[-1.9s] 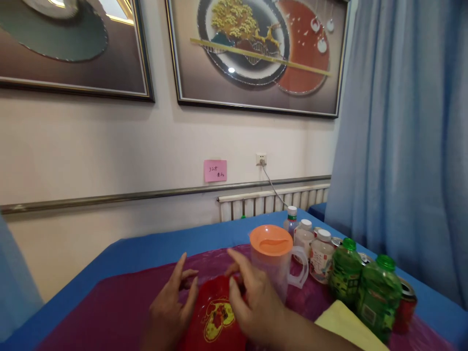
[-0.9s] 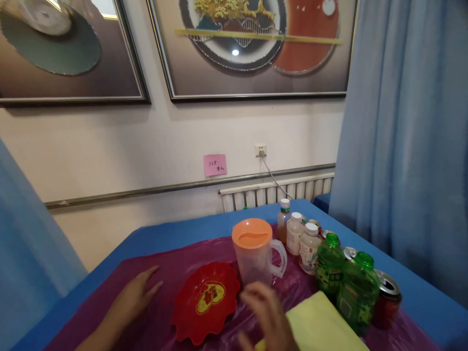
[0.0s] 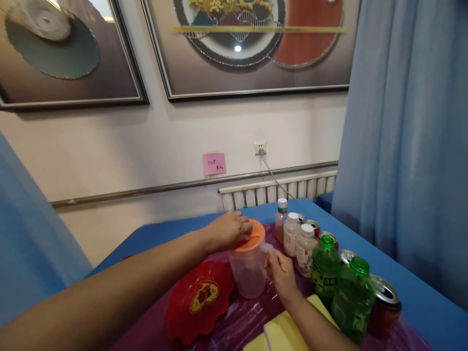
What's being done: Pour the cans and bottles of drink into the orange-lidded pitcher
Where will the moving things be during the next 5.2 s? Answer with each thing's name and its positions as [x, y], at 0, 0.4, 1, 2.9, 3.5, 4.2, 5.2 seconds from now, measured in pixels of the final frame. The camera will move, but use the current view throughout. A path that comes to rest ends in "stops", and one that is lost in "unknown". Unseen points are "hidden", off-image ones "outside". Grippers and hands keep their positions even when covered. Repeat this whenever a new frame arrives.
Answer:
orange pitcher lid: [249, 235] [249, 234] [249, 235] [128, 335] stops
red scalloped plate: [201, 299] [201, 299] [201, 299] [201, 299] [194, 282] [205, 216] [237, 207]

